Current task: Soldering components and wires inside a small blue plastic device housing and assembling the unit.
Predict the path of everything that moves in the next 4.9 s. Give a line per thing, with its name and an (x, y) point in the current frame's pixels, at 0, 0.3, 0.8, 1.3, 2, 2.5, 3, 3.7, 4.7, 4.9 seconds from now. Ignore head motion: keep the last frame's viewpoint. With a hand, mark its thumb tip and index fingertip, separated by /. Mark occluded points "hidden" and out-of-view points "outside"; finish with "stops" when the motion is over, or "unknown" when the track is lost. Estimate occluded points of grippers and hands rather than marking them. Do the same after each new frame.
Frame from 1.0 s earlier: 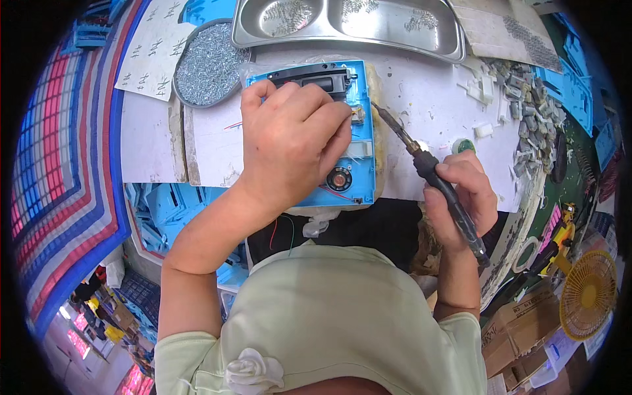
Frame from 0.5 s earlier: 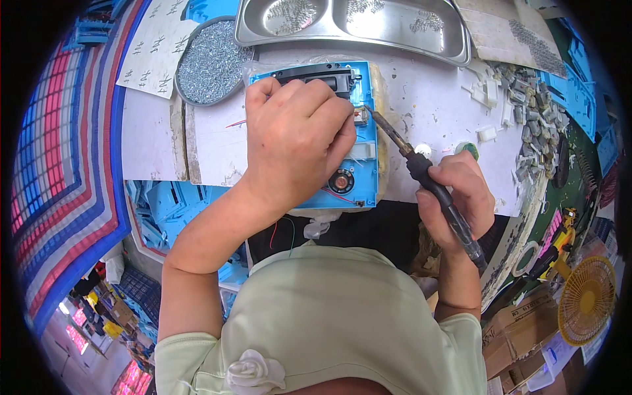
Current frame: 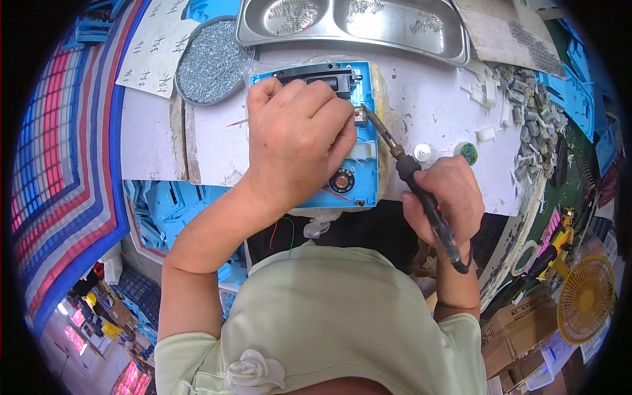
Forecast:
black-handled soldering iron: (415, 180) (417, 185) (424, 184) (442, 172) (424, 107) (366, 74) (353, 68) (355, 81) (400, 158) (398, 156)
thin red and blue wires: (239, 122) (239, 122) (239, 122) (280, 114) (306, 97) (304, 98) (296, 93) (298, 95) (299, 104) (298, 104)
right hand: (401, 188)/(420, 173) (404, 193)/(422, 181) (412, 191)/(431, 178) (428, 184)/(453, 170) (381, 135)/(412, 75) (332, 90)/(328, 29) (326, 92)/(315, 27) (333, 103)/(322, 49) (392, 166)/(397, 139) (387, 165)/(393, 138)

